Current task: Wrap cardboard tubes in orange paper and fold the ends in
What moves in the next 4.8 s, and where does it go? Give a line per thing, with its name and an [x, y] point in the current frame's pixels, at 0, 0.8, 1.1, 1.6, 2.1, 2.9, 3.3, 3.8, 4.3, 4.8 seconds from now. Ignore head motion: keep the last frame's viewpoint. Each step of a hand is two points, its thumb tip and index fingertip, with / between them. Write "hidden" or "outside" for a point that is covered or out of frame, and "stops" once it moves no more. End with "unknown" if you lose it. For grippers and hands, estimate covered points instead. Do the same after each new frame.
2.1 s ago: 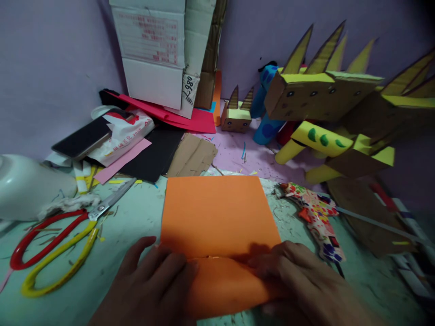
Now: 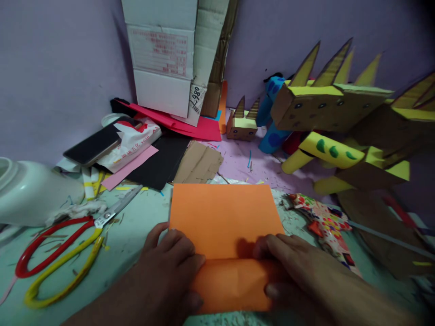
orange paper with cardboard tube inside: [228, 248] [227, 246] [228, 249] [232, 265] [233, 266] [231, 260] [230, 263] [231, 310] [234, 256] [236, 276]
left hand: [192, 280]/[206, 266] [186, 280]/[209, 271] [203, 299]/[207, 273] [196, 299]/[201, 281] [203, 293]/[199, 285] [221, 319]/[211, 278] outside/[180, 274] outside/[197, 321] [235, 318]/[232, 257] outside/[215, 244]
right hand: [284, 276]/[257, 260] [287, 280]/[252, 253] [279, 287]/[253, 258] [279, 319]/[258, 289] outside/[243, 270] outside/[247, 274] outside/[257, 277] outside/[272, 276] [248, 302]/[247, 256] [248, 302]/[246, 258]

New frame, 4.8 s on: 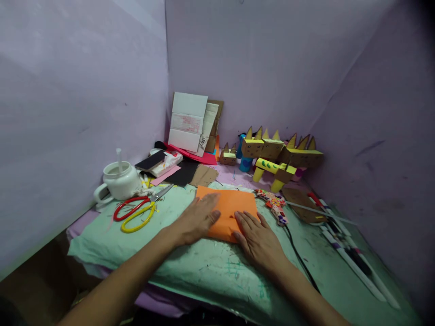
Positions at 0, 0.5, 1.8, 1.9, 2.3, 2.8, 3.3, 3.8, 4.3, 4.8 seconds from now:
orange paper with cardboard tube inside: [228, 213] [229, 213] [223, 220] [223, 220] [223, 220] [222, 223] [229, 205] [227, 216] [226, 214] [243, 193]
left hand: [218, 213]/[217, 197] [228, 227]/[224, 209] [245, 196]/[240, 196] [243, 194]/[235, 193] [244, 194]/[238, 190] [242, 196]/[237, 200] [236, 220]/[236, 223] [221, 234]/[219, 227] [189, 225]/[190, 213] [222, 199]/[212, 187]
right hand: [235, 231]/[234, 215] [236, 238]/[240, 219] [219, 255]/[226, 224] [218, 255]/[227, 225] [217, 254]/[226, 225] [219, 255]/[225, 229] [219, 246]/[226, 228] [232, 257]/[239, 228] [236, 242]/[240, 223] [263, 188]/[240, 195]

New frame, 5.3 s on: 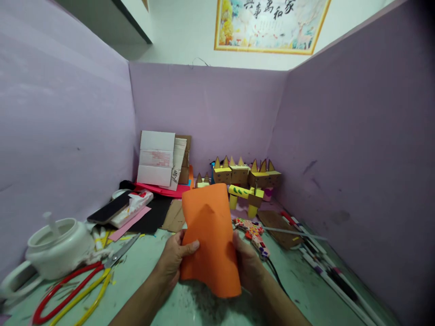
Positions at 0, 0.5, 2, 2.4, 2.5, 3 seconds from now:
orange paper with cardboard tube inside: [210, 239] [225, 208] [212, 230] [227, 233] [224, 233] [219, 223]
left hand: [202, 243]/[198, 229] [205, 251]/[199, 222] [174, 243]/[169, 227] [194, 252]/[188, 236] [198, 254]/[198, 233] [190, 244]/[197, 233]
right hand: [232, 230]/[210, 234] [220, 229]/[228, 209] [245, 241]/[245, 221] [232, 243]/[230, 225] [239, 234]/[234, 220] [240, 229]/[237, 228]

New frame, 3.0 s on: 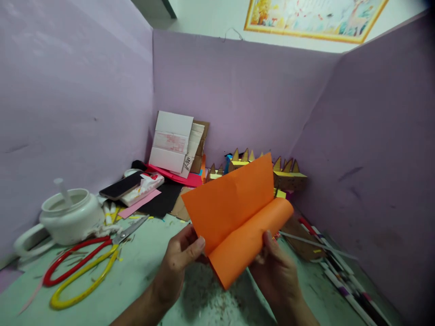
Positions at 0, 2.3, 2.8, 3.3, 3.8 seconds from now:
orange paper with cardboard tube inside: [239, 220] [274, 215] [259, 218] [257, 218] [253, 218]
red and yellow handled scissors: [101, 252] hidden hidden [192, 277] [191, 280]
right hand: [264, 230]/[259, 228] [300, 230]/[293, 219] [287, 233]/[280, 230] [287, 233]/[279, 230] [286, 238]/[280, 237]

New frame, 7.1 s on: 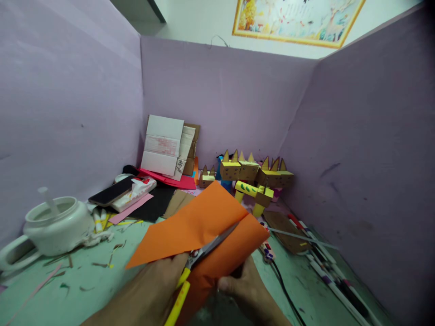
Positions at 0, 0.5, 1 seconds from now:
orange paper with cardboard tube inside: [214, 240] [208, 246] [208, 253]
right hand: [218, 287]/[210, 249] [214, 296]/[203, 252] [210, 287]/[198, 262]

